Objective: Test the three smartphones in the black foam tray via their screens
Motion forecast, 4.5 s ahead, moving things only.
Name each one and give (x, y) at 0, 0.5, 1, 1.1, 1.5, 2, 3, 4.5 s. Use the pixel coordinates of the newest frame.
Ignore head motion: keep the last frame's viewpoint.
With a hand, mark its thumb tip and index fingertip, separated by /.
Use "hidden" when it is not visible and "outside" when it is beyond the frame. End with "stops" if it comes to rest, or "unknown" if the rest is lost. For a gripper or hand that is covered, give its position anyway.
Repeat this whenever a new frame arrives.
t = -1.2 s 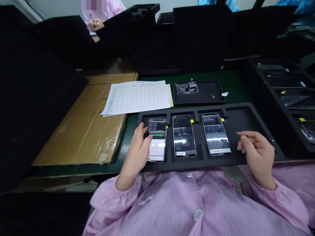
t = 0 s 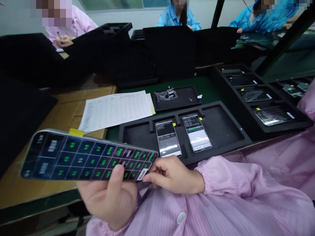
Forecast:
smartphone with yellow tag: (89, 158) (140, 147) stops
smartphone with yellow tag: (168, 138) (168, 138) (168, 138) (168, 138) (168, 138) (168, 138) (168, 138) (167, 124)
smartphone with yellow tag: (196, 132) (196, 132) (202, 130) (204, 129) (208, 121) (198, 119) hidden (200, 133)
right hand: (136, 185)/(152, 183) (215, 126)/(212, 132) (232, 130)/(226, 139) (233, 132)/(231, 141) (226, 149)/(223, 149) (222, 144)/(220, 149) (233, 138)/(235, 149) (199, 150)/(203, 156)

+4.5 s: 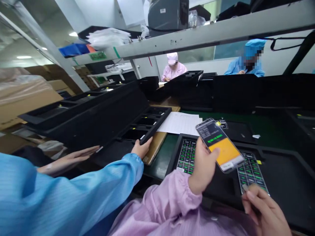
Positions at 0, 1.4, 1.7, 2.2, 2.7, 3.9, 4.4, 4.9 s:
smartphone with yellow tag: (220, 145) (220, 165) (219, 164) (200, 150) (174, 150) (206, 169) (208, 172) (207, 169)
left hand: (225, 152)/(215, 137) (218, 158)/(218, 152) (220, 159)/(217, 151) (189, 142)/(193, 138) (160, 142)/(172, 135) (191, 146)/(216, 157) (195, 148)/(218, 160) (193, 146)/(218, 157)
right hand: (247, 190)/(250, 202) (279, 187)/(288, 203) (273, 184)/(282, 198) (277, 188)/(286, 204) (273, 187)/(283, 201) (268, 177)/(266, 180) (232, 196)/(220, 165) (245, 200)/(226, 171)

